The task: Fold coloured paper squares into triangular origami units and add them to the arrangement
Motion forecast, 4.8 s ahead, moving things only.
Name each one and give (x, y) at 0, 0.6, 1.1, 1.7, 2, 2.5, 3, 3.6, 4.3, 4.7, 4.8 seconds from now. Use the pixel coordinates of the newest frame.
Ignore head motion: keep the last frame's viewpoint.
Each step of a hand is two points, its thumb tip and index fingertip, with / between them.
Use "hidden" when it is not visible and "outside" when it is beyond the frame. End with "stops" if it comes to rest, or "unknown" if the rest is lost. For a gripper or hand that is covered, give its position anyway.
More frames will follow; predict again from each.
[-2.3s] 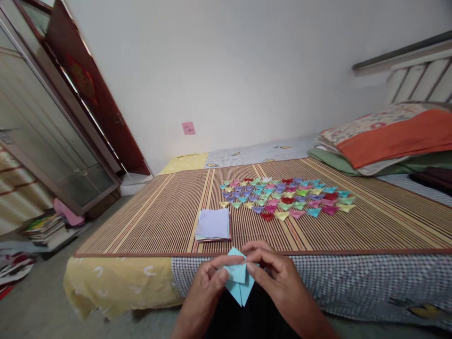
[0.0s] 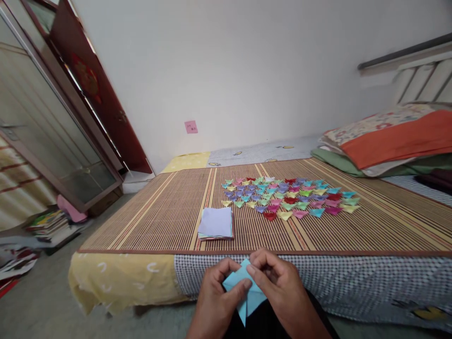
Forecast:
light blue origami paper: (245, 286) (246, 290) (245, 291) (246, 288) (241, 282) (239, 284) (244, 294) (246, 297) (239, 288) (246, 295) (244, 292)
left hand: (256, 278)/(242, 282) (252, 275)/(237, 273) (251, 275)/(235, 273) (250, 273)/(242, 287) (245, 273)/(240, 280) (239, 270)/(233, 280) (252, 280)/(238, 292) (244, 287)/(234, 288) (241, 276)/(233, 285) (252, 295)/(240, 304) (247, 293)/(237, 299)
right hand: (247, 264)/(255, 278) (248, 263)/(256, 279) (247, 262)/(254, 275) (246, 262)/(249, 264) (239, 274)/(251, 288) (258, 273)/(267, 291) (243, 265)/(248, 282) (241, 267)/(249, 284) (255, 271)/(261, 287) (243, 271)/(250, 285) (245, 271)/(253, 285)

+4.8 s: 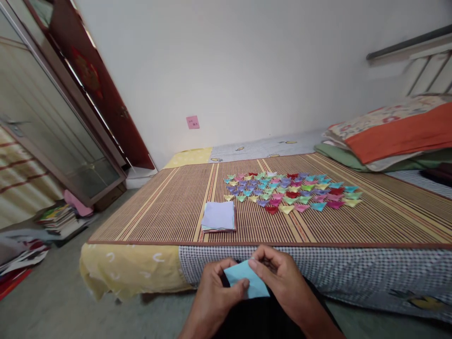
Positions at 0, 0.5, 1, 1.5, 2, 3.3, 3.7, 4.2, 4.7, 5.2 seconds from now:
light blue origami paper: (247, 279) (239, 270) (244, 274) (246, 260) (247, 261) (243, 260) (245, 264) (244, 264) (245, 266) (245, 273)
left hand: (250, 280)/(240, 285) (246, 273)/(241, 272) (245, 275)/(237, 283) (245, 264)/(242, 271) (248, 264)/(245, 265) (242, 263)/(240, 273) (244, 264)/(238, 278) (245, 264)/(236, 276) (246, 263)/(233, 255) (245, 265)/(232, 246)
right hand: (248, 259)/(255, 272) (254, 264)/(263, 278) (248, 271)/(251, 275) (246, 268)/(249, 268) (249, 266)/(250, 276) (253, 265)/(256, 279) (254, 264)/(259, 279) (254, 266)/(260, 281) stops

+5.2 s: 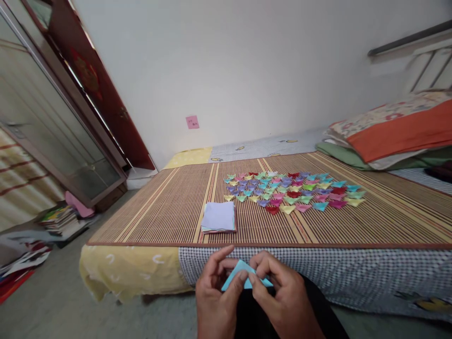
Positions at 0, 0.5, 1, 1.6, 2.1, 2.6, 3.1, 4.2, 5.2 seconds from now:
light blue origami paper: (245, 276) (249, 281) (248, 283) (244, 283) (249, 285) (256, 272) (254, 273) (248, 280) (249, 293)
left hand: (245, 268)/(231, 248) (249, 269)/(240, 269) (245, 267)/(237, 269) (242, 268)/(233, 271) (245, 266)/(242, 266) (259, 282)/(249, 299) (249, 284)/(240, 289) (251, 277)/(246, 291) (260, 294)/(246, 303)
right hand: (252, 271)/(261, 286) (253, 272)/(258, 279) (245, 275)/(262, 289) (252, 272)/(260, 300) (246, 285)/(255, 299) (251, 274)/(260, 287) (250, 276)/(260, 288) (248, 282)/(255, 294) (248, 278)/(253, 289)

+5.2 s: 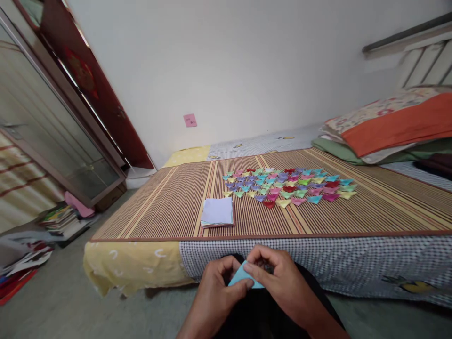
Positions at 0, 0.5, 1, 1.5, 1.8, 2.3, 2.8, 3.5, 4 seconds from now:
light blue origami paper: (245, 277) (247, 271) (249, 274) (236, 249) (232, 208) (234, 185) (239, 183) stops
left hand: (255, 277)/(242, 286) (250, 272)/(240, 281) (244, 267)/(247, 286) (229, 245)/(237, 252) (235, 205)/(236, 209) (234, 186)/(238, 189) (237, 191)/(234, 176) (236, 190)/(239, 176) (236, 186)/(237, 181)
right hand: (243, 264)/(248, 274) (245, 259)/(250, 269) (248, 257)/(257, 273) (238, 228)/(242, 247) (235, 196)/(236, 207) (239, 184)/(242, 182) (243, 185)/(238, 186) (244, 184)/(238, 182) (244, 181)/(239, 176)

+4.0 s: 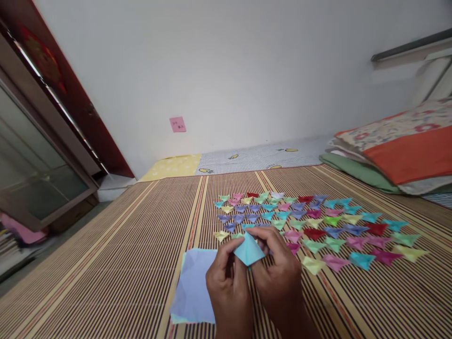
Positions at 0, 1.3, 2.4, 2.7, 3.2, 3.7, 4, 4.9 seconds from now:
light blue origami paper: (249, 250) (242, 251) (252, 261) (256, 264) (258, 264) (259, 274) (243, 253) (247, 261)
left hand: (241, 253)/(243, 241) (235, 251)/(240, 250) (238, 261)/(261, 262) (244, 260)/(261, 262) (265, 260)/(260, 259) (261, 261)/(260, 275) (243, 247)/(244, 255) (250, 252)/(248, 273)
right hand: (256, 245)/(247, 234) (256, 248)/(243, 246) (255, 242)/(249, 248) (257, 240)/(250, 247) (258, 240)/(256, 252) (251, 246)/(251, 256) (254, 241)/(256, 256) (247, 248)/(245, 260)

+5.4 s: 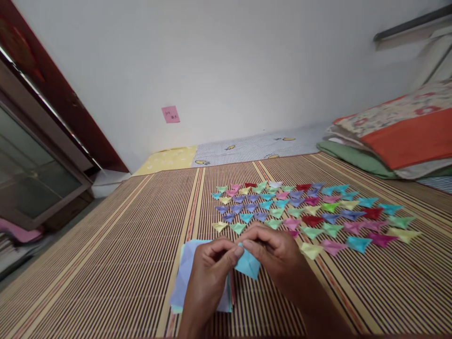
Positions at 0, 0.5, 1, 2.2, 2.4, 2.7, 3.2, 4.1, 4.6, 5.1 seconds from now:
light blue origami paper: (247, 261) (243, 258) (236, 253) (232, 246) (231, 245) (236, 249) (236, 251) (224, 259) (225, 264) (228, 267)
left hand: (247, 248)/(244, 264) (239, 243)/(239, 252) (230, 238)/(232, 244) (223, 233)/(223, 243) (222, 233)/(224, 244) (231, 236)/(232, 247) (230, 239)/(235, 243) (223, 239)/(222, 247) (228, 244)/(226, 254) (231, 247)/(233, 254)
right hand: (245, 240)/(239, 252) (245, 237)/(242, 246) (243, 236)/(245, 249) (238, 238)/(240, 252) (240, 240)/(241, 251) (232, 241)/(244, 258) (233, 243)/(244, 260) (235, 259)/(223, 257) (227, 259)/(226, 272) (230, 253)/(232, 267)

